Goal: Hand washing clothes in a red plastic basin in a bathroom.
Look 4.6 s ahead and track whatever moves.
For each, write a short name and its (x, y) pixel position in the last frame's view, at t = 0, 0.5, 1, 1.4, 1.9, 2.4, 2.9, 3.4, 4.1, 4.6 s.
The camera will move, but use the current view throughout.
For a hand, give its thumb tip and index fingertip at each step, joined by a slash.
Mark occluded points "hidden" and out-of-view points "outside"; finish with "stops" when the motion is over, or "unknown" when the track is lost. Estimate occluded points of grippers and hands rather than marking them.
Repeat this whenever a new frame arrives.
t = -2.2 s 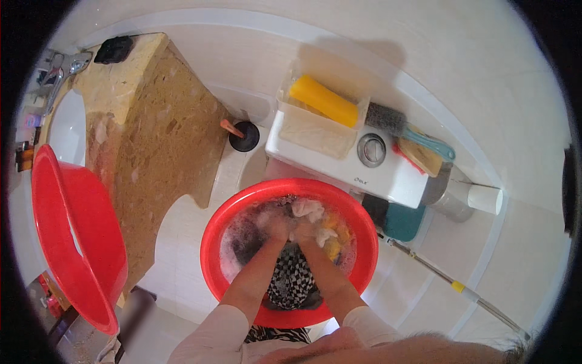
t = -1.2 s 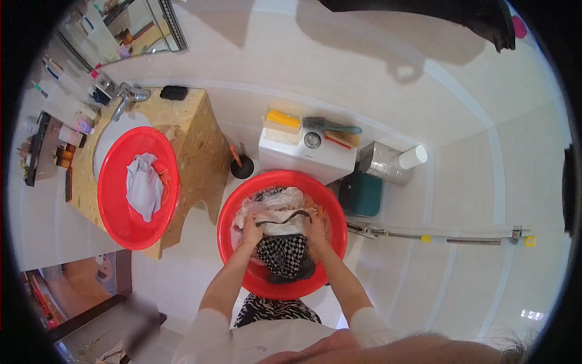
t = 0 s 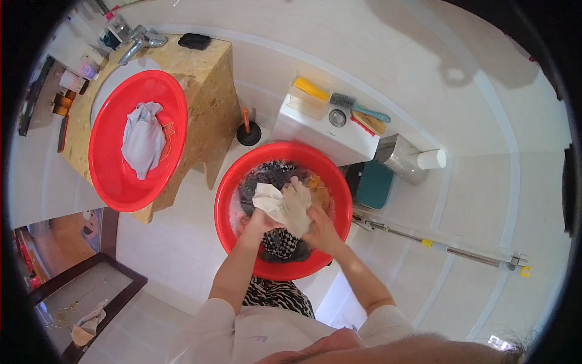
cream garment with dark trim: (285, 206) (301, 215) (290, 223) (284, 217) (307, 196) (307, 202) (263, 155) (122, 158) stops
yellow floral garment: (318, 191) (318, 191) (318, 191) (318, 191) (318, 191) (318, 191) (318, 191) (318, 191) (320, 179) (348, 176)
black-and-white checkered garment: (281, 243) (281, 243) (281, 243) (281, 243) (281, 243) (281, 243) (281, 243) (281, 243) (287, 223) (284, 217)
left hand: (273, 193)/(287, 196) (280, 203)/(294, 200) (274, 206)/(292, 201) (271, 198)/(288, 200) (312, 202)/(300, 184) (315, 223)/(322, 218) (268, 165)/(256, 149) (120, 156)/(105, 137) (276, 208)/(280, 201) (303, 214)/(300, 186)
right hand: (300, 232)/(304, 213) (335, 192)/(329, 185) (314, 206)/(313, 196) (275, 230)/(275, 218) (330, 180)/(322, 179) (292, 171)/(291, 175) (314, 177)/(312, 174) (327, 206)/(330, 199) (333, 208)/(332, 208) (398, 244)/(405, 234)

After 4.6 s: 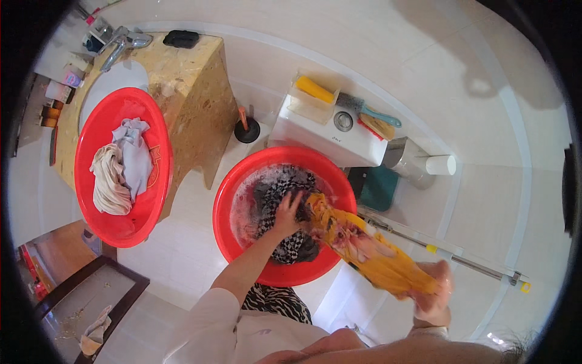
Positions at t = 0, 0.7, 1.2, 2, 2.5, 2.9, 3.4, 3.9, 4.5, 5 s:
yellow floral garment: (368, 250) (299, 186) (296, 183) (290, 184) (288, 185) (287, 188) (282, 182) (293, 182) (294, 205) (289, 195)
left hand: (305, 220)/(301, 191) (283, 218)/(277, 204) (290, 217)/(290, 195) (284, 198)/(273, 189) (283, 231)/(276, 225) (278, 216)/(275, 201) (276, 205)/(272, 196) (247, 206)/(243, 202) (280, 212)/(278, 204) (246, 222)/(242, 220)
right hand: (408, 283)/(416, 274) (318, 190)/(321, 175) (298, 200)/(305, 191) (278, 183)/(284, 177) (307, 195)/(312, 186) (287, 214)/(293, 202) (279, 190)/(283, 189) (319, 205)/(322, 206) (306, 198)/(310, 191) (356, 205)/(355, 199)

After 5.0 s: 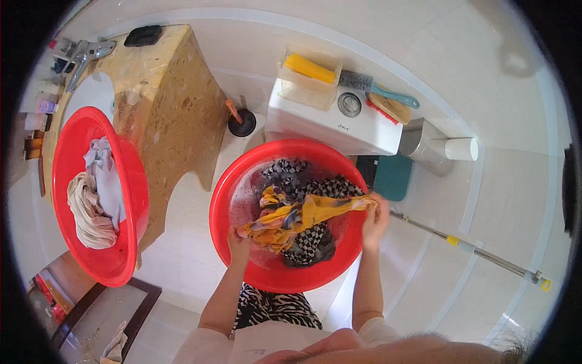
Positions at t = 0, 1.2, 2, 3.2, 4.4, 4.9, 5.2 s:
yellow floral garment: (291, 218) (298, 213) (289, 204) (289, 204) (299, 219) (293, 209) (288, 206)
left hand: (249, 230)/(244, 228) (289, 193)/(284, 187) (298, 224)/(293, 210) (271, 214)/(276, 215) (226, 212)/(235, 202) (260, 216)/(245, 205) (258, 198)/(256, 195)
right hand: (372, 204)/(370, 196) (294, 178)/(301, 175) (300, 192)/(301, 176) (314, 195)/(318, 186) (398, 228)/(387, 223) (343, 209)/(343, 212) (334, 197)/(340, 195)

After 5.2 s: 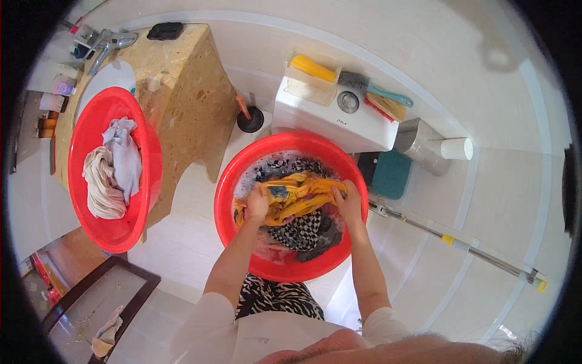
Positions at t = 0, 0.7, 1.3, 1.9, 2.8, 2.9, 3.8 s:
yellow floral garment: (293, 197) (286, 198) (274, 186) (271, 196) (302, 189) (303, 186) (287, 192)
left hand: (266, 188)/(264, 186) (231, 195)/(225, 189) (242, 202)/(248, 193) (229, 209)/(233, 204) (275, 191)/(269, 178) (279, 190)/(275, 181) (258, 209)/(250, 195)
right hand: (335, 190)/(341, 189) (346, 190)/(337, 181) (283, 197)/(280, 192) (321, 202)/(314, 194) (330, 195)/(335, 192) (329, 198)/(332, 198) (319, 217)/(329, 209)

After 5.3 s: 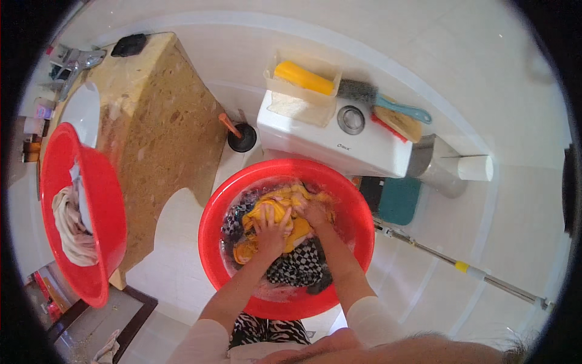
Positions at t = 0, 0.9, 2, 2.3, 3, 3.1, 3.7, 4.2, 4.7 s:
yellow floral garment: (282, 220) (285, 224) (293, 240) (285, 237) (286, 226) (289, 228) (310, 227) (297, 231) (281, 231)
left hand: (287, 229)/(288, 206) (285, 214)/(285, 208) (284, 229)/(275, 218) (284, 227)/(278, 221) (264, 248)/(261, 235) (268, 256)/(268, 244) (301, 238)/(298, 220) (285, 212)/(280, 211) (264, 250)/(256, 238)
right hand: (297, 211)/(301, 199) (294, 195)/(297, 191) (284, 248)/(288, 236) (283, 226)/(287, 225) (337, 233)/(340, 218) (330, 241)/(336, 227) (318, 220)/(328, 209) (288, 220)/(294, 218) (306, 217)/(306, 206)

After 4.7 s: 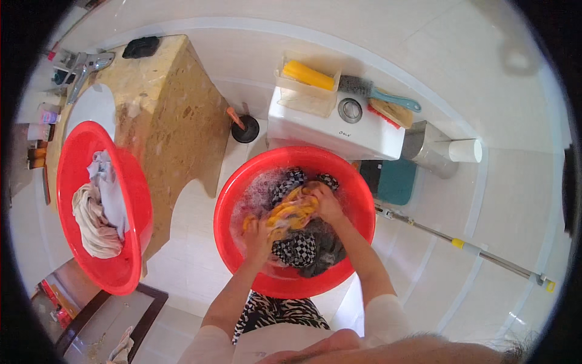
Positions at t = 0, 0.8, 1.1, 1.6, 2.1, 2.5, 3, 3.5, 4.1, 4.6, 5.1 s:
yellow floral garment: (289, 214) (291, 210) (292, 208) (311, 205) (295, 203) (293, 198) (307, 207) (284, 204) (298, 208) (288, 200) (281, 209)
left hand: (274, 232)/(266, 222) (290, 236)/(295, 224) (279, 206)/(272, 192) (296, 195)/(290, 184) (257, 228)/(254, 212) (248, 198)/(252, 193) (290, 177)/(279, 180) (285, 229)/(283, 222) (287, 198)/(284, 199) (281, 184)/(275, 182) (285, 246)/(283, 242)
right hand: (310, 200)/(310, 190) (300, 190)/(303, 176) (283, 230)/(287, 223) (284, 185)/(286, 179) (341, 202)/(341, 195) (351, 193)/(344, 191) (305, 190)/(312, 174) (311, 195)/(317, 182) (286, 202)/(290, 195) (293, 174)/(297, 172) (291, 206)/(291, 194)

